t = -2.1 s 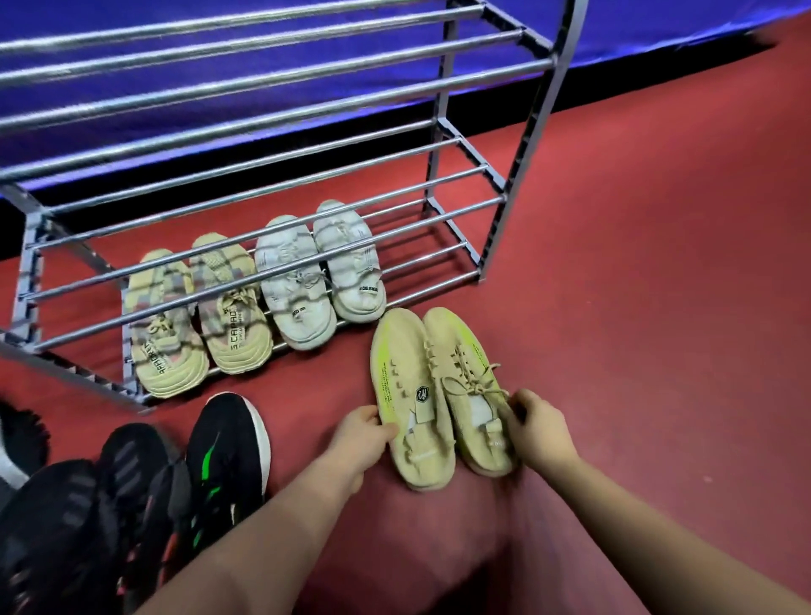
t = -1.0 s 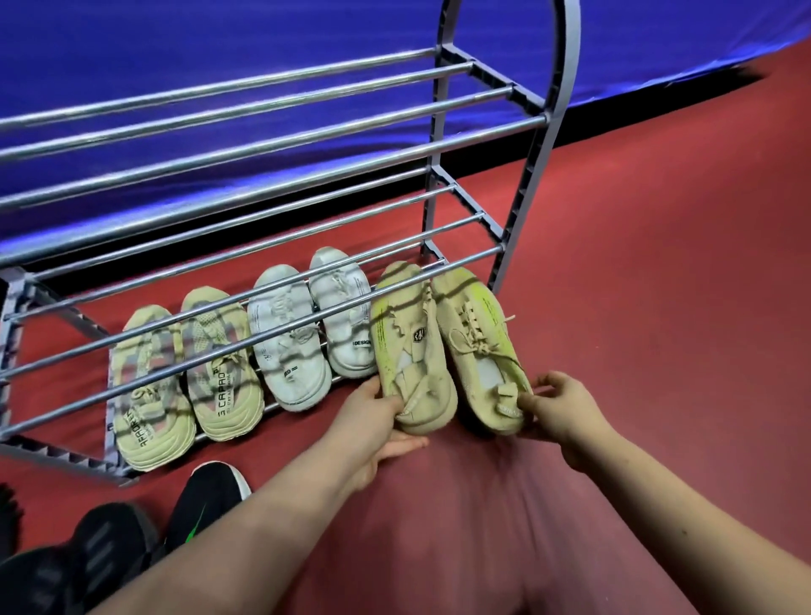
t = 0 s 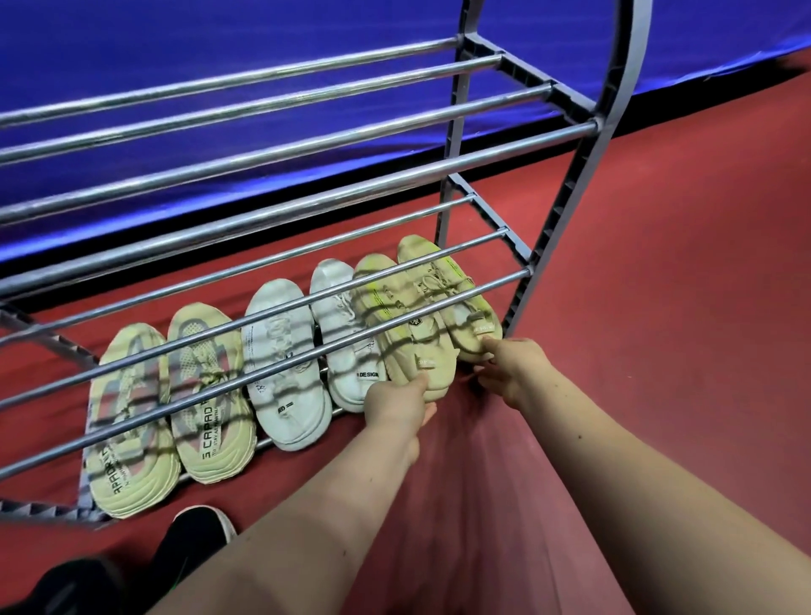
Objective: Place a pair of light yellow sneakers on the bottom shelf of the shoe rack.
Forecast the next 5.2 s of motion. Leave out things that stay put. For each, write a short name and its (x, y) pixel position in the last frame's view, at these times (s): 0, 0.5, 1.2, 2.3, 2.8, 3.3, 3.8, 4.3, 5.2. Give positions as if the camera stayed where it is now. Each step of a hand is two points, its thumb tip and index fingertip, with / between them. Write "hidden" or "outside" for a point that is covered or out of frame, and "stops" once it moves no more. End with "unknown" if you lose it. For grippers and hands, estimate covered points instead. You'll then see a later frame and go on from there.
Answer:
light yellow sneaker with round logo: (405, 325) (406, 314) (404, 316) (409, 299) stops
beige sneaker with pink stripes: (130, 420) (130, 420) (130, 420) (130, 420) (130, 420) (130, 420) (125, 416) (104, 427) (109, 432)
beige sneaker with pink stripes: (210, 392) (210, 392) (210, 392) (210, 392) (210, 392) (210, 392) (209, 386) (185, 402) (191, 405)
left hand: (427, 372)/(421, 377) (425, 358)/(423, 382) (355, 386)/(362, 385) (360, 388)/(373, 394) (292, 398)/(298, 421) (177, 452)/(215, 493) (118, 470)/(125, 486) (94, 492)/(106, 508) (284, 415)/(296, 417)
right hand: (481, 339)/(482, 345) (460, 349)/(460, 369) (435, 361)/(437, 362) (432, 349)/(438, 358) (366, 361)/(373, 385) (306, 390)/(309, 466) (215, 431)/(223, 446) (188, 451)/(203, 467) (362, 373)/(366, 390)

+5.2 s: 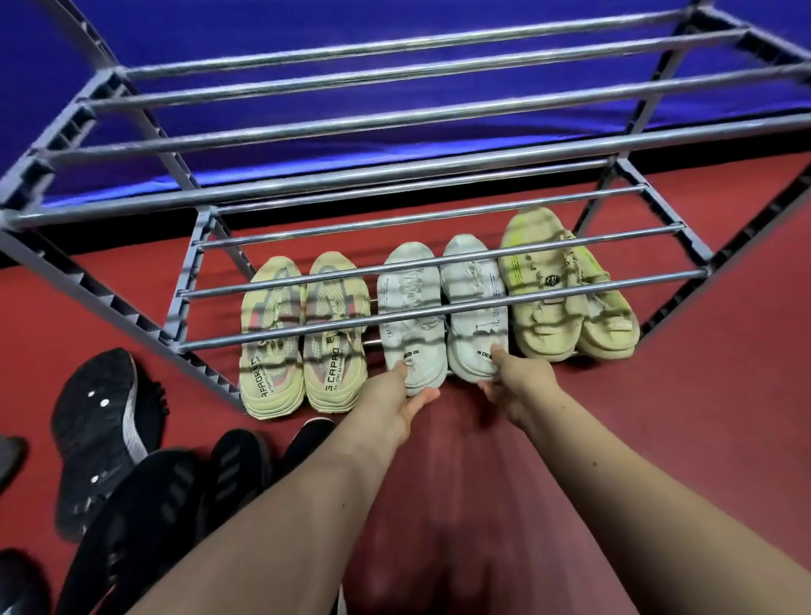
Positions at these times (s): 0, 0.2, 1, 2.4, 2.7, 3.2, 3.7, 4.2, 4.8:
light yellow sneaker with round logo: (541, 283) (541, 283) (535, 287) (532, 293) (532, 293) (530, 293) (536, 296) (535, 303) (542, 296)
light yellow sneaker with loose laces: (601, 301) (601, 301) (601, 301) (595, 288) (589, 291) (589, 289) (591, 290) (596, 289) (603, 284)
left hand: (409, 362)/(414, 367) (398, 370)/(402, 373) (458, 364)/(465, 406) (467, 375)/(471, 403) (512, 379)/(518, 418) (537, 339)/(533, 353) (553, 341)/(553, 349) (554, 351)/(545, 365) (512, 387)/(507, 407)
right hand: (487, 342)/(486, 359) (480, 360)/(489, 369) (543, 326)/(548, 344) (599, 305)/(580, 355) (608, 317)/(602, 334) (599, 341)/(614, 343) (610, 337)/(632, 347) (611, 334)/(626, 345) (562, 367)/(567, 378)

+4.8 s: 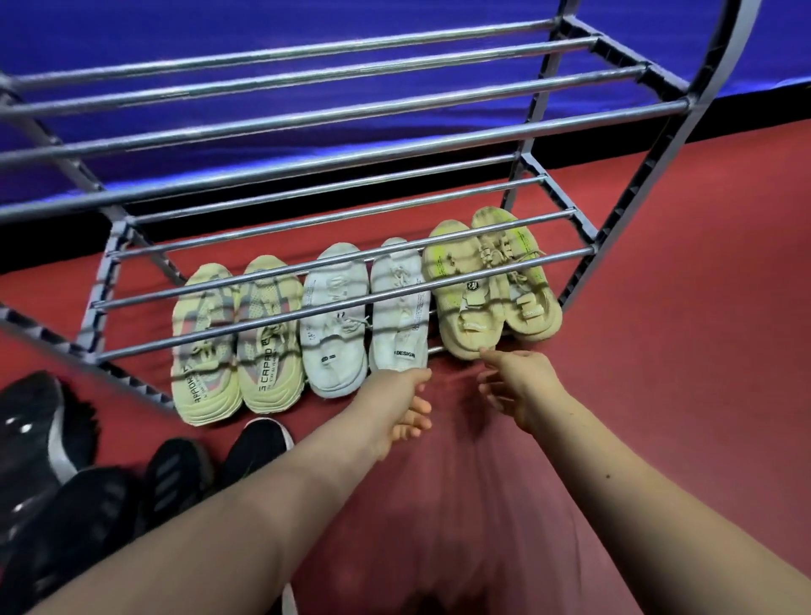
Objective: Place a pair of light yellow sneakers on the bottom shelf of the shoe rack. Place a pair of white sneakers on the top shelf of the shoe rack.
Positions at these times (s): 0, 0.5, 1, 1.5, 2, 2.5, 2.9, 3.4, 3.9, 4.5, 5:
left hand: (430, 371)/(426, 390) (177, 460)/(177, 478) outside outside outside outside outside outside outside outside outside
right hand: (476, 348)/(482, 358) (278, 417)/(295, 426) (82, 512)/(102, 513) outside outside outside outside outside outside outside outside

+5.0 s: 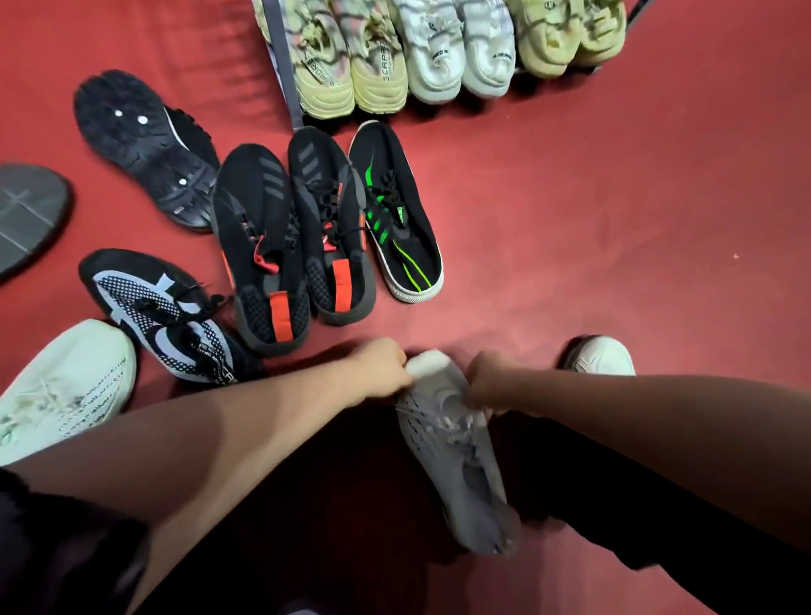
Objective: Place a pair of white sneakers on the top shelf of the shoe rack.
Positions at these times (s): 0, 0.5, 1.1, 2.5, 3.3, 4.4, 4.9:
white knit sneaker with green accents: (63, 387) (33, 409) outside (338, 174) (334, 190) (453, 53) outside
white knit sneaker with green accents: (456, 450) (341, 251) (231, 239) (250, 244) (242, 241) (324, 62) outside
left hand: (411, 385)/(401, 391) (293, 171)/(291, 160) (14, 381)/(20, 390) (276, 158)/(281, 153) (238, 272)/(235, 290) (274, 114)/(267, 126) outside
right hand: (473, 399)/(471, 399) (368, 205)/(383, 202) (218, 172)/(227, 179) (380, 118)/(391, 130) (358, 201)/(373, 194) (487, 70)/(522, 42) outside

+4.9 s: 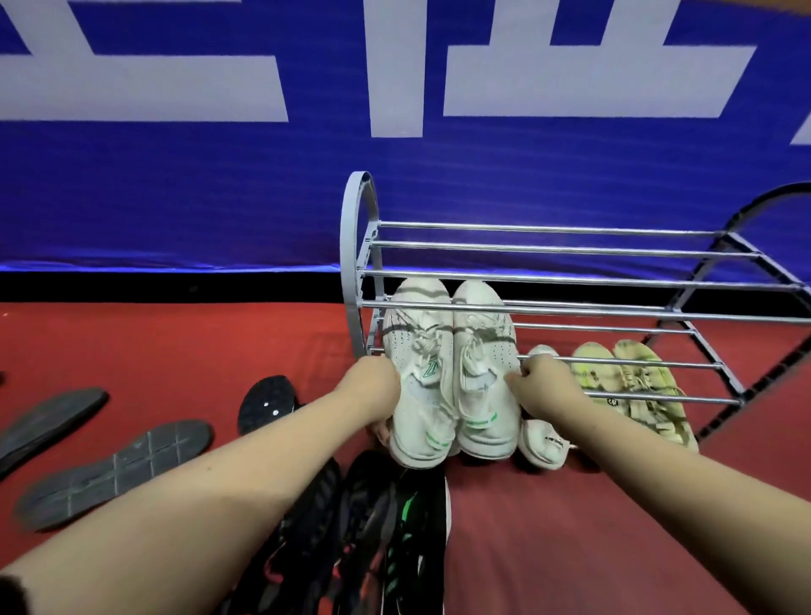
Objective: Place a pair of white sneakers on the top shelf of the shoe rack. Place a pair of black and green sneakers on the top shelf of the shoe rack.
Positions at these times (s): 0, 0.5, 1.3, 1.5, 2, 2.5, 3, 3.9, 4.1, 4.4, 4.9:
white knit sneaker with green accents: (485, 369) (473, 339) (453, 339) stops
white knit sneaker with green accents: (419, 372) (420, 343) (397, 340) (397, 339) stops
black and green sneaker with tongue label: (267, 406) (267, 406) (267, 406) (267, 406) (267, 406) (267, 406) (267, 406) (267, 406) (267, 406) (267, 406) (270, 433)
left hand: (385, 387)/(383, 391) (402, 350)/(398, 357) (389, 375)/(382, 385) (387, 375)/(380, 388) (389, 363)/(385, 376) (390, 363)/(385, 376) (365, 360)/(360, 380) (165, 502)/(150, 520) (133, 542)/(120, 566) (139, 538)/(129, 558) (126, 547)/(115, 571)
right hand: (515, 374)/(529, 387) (498, 344)/(500, 348) (484, 363)/(480, 378) (488, 365)/(482, 375) (486, 360)/(481, 372) (479, 355)/(477, 367) (472, 341)/(481, 357) (274, 440)/(301, 445) (264, 500)/(281, 505) (270, 484)/(282, 489) (235, 513)/(276, 456)

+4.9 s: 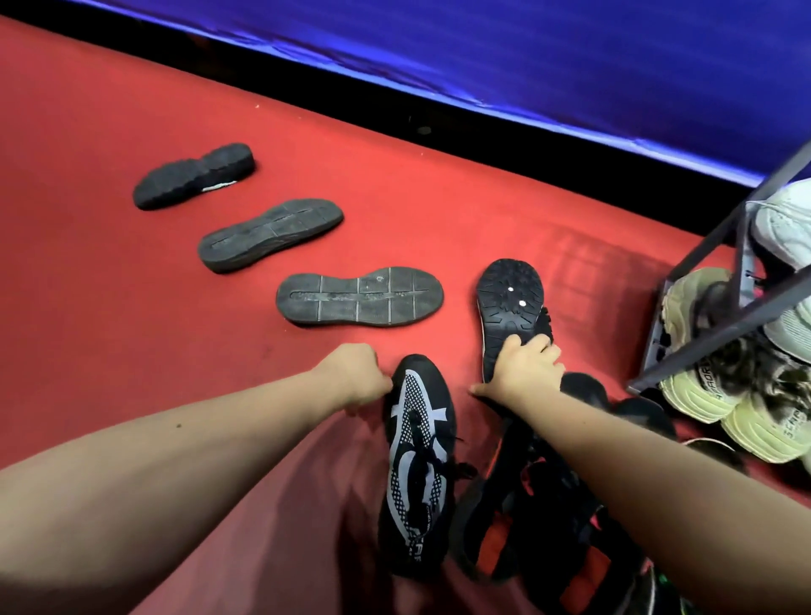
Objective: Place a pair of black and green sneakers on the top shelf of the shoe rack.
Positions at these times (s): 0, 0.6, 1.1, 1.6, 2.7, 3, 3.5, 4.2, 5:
black and green sneaker: (672, 590) (672, 590) (672, 590) (674, 558) (723, 576) outside outside (674, 580) (677, 582)
black and green sneaker with tongue label: (513, 323) (499, 324) (499, 324) (506, 325) (528, 389) (650, 509) outside outside outside
left hand: (380, 379)/(371, 398) (382, 367)/(360, 382) (397, 363)/(375, 373) (463, 349)/(439, 332) (485, 365)/(477, 373) (586, 460)/(570, 463) outside (659, 522)/(669, 546) (698, 597)/outside
right hand: (466, 391)/(517, 352) (518, 354)/(520, 383) (560, 356)/(576, 368) (700, 476)/(716, 503) outside outside outside outside outside

